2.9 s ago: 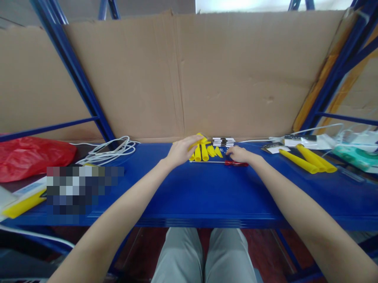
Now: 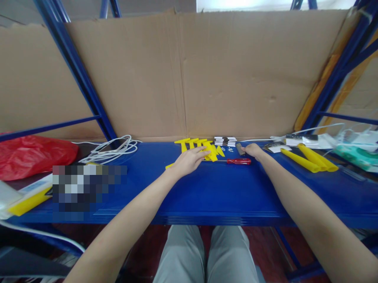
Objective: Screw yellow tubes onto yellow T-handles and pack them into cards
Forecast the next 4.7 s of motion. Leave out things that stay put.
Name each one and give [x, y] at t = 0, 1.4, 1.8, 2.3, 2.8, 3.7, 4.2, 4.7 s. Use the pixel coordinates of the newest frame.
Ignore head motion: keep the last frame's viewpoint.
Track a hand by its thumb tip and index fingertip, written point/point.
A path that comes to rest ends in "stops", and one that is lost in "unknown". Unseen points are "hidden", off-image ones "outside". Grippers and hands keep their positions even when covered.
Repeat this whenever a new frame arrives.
yellow T-shaped scraper handle: [195, 158] [196, 158] [195, 158] [190, 157] [190, 154] [189, 152] [190, 148] [190, 148]
small yellow clamp plate: hidden hidden hidden hidden [211, 148] [217, 140] [224, 150] [220, 151]
left hand: [203, 157]/[210, 153] [204, 158]/[211, 154] [204, 157]/[213, 154] [203, 157]/[209, 153] [201, 151]/[204, 149] [199, 149]/[201, 145] [194, 146]/[196, 142] [194, 147]/[195, 142]
right hand: [241, 148]/[242, 152] [237, 148]/[243, 151] [220, 149]/[215, 142] [216, 152]/[211, 154] [214, 148]/[213, 153] [219, 146]/[222, 146] [228, 149]/[224, 149] [224, 151]/[220, 149]

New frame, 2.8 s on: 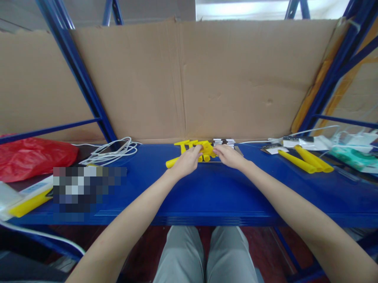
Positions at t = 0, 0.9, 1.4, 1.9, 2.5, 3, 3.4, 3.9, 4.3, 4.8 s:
yellow T-shaped scraper handle: [189, 156] [189, 154] [189, 150] [189, 150] [189, 150] [188, 150] [189, 150] [186, 157] [198, 151] [176, 140]
small yellow clamp plate: [210, 149] [215, 142] [223, 152] [219, 152] [214, 151] stops
left hand: [200, 153]/[203, 151] [198, 150]/[201, 147] [194, 148]/[195, 144] [193, 148]/[195, 144] [193, 148]/[195, 144] [194, 149]/[195, 145] [194, 148]/[197, 145] [199, 155]/[202, 152] [197, 155]/[200, 148] [177, 150]/[175, 141]
right hand: [213, 150]/[212, 154] [218, 147]/[221, 147] [227, 151]/[223, 151] [223, 153]/[219, 151] [214, 153]/[214, 154] [212, 153]/[212, 154] [214, 153]/[212, 154] [214, 145]/[212, 148] [210, 141]/[210, 145] [223, 136]/[221, 140]

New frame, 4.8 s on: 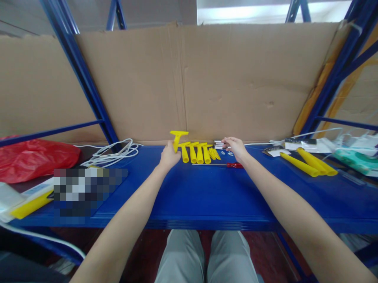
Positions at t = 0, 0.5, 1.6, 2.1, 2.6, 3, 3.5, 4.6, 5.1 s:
yellow T-shaped scraper handle: [177, 141] [176, 150] [180, 150] [184, 152] [183, 151] [178, 150] [178, 150] [178, 150] hidden
yellow T-shaped scraper handle: [298, 164] [298, 164] [298, 164] [294, 165] [261, 165] [223, 165] [222, 164] [217, 159] [211, 146]
black and white packaging card: [276, 152] [276, 152] [276, 152] [269, 150] [238, 148] [202, 145] [205, 144] [201, 143] [203, 140]
left hand: [178, 152]/[176, 143] [179, 158]/[177, 147] [184, 155]/[183, 148] [186, 156]/[188, 147] [188, 155]/[191, 146] [196, 158]/[201, 147] [204, 164]/[208, 153] [203, 150]/[205, 145] [181, 133]/[192, 137]
right hand: [224, 138]/[222, 142] [228, 140]/[227, 143] [244, 137]/[242, 138] [270, 156]/[276, 154] unknown

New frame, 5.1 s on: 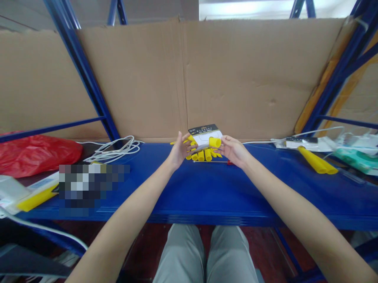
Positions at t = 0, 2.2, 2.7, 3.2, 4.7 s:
yellow T-shaped scraper handle: [213, 142] hidden hidden [170, 144] [184, 157]
black and white packaging card: [205, 137] [199, 145] [197, 152] [197, 153] hidden
right hand: [218, 138]/[221, 140] [211, 145]/[213, 147] [206, 155]/[202, 152] [206, 154]/[203, 152] [228, 137]/[226, 135]

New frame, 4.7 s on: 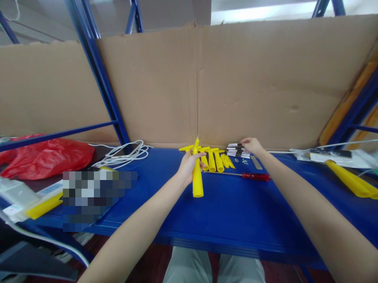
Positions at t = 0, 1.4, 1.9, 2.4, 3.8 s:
yellow T-shaped scraper handle: [197, 170] [189, 175] stops
red-handled screwdriver: [242, 175] [243, 175] [244, 166] [245, 166] [244, 161]
left hand: [206, 153]/[202, 149] [198, 160]/[202, 156] [200, 161]/[204, 160] [201, 162]/[203, 163] [200, 162]/[202, 163]
right hand: [241, 145]/[239, 143] [243, 178]/[243, 177] [244, 169]/[247, 168] [244, 169]/[247, 169] [247, 160]/[246, 160]

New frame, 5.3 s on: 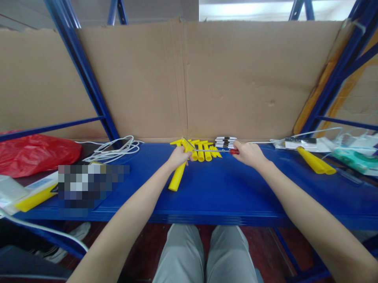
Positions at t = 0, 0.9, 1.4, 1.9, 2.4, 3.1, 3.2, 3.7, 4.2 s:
right hand: [233, 151]/[234, 148] [229, 152]/[231, 150] [228, 153]/[231, 153] [225, 156]/[228, 153] [226, 158]/[229, 154] stops

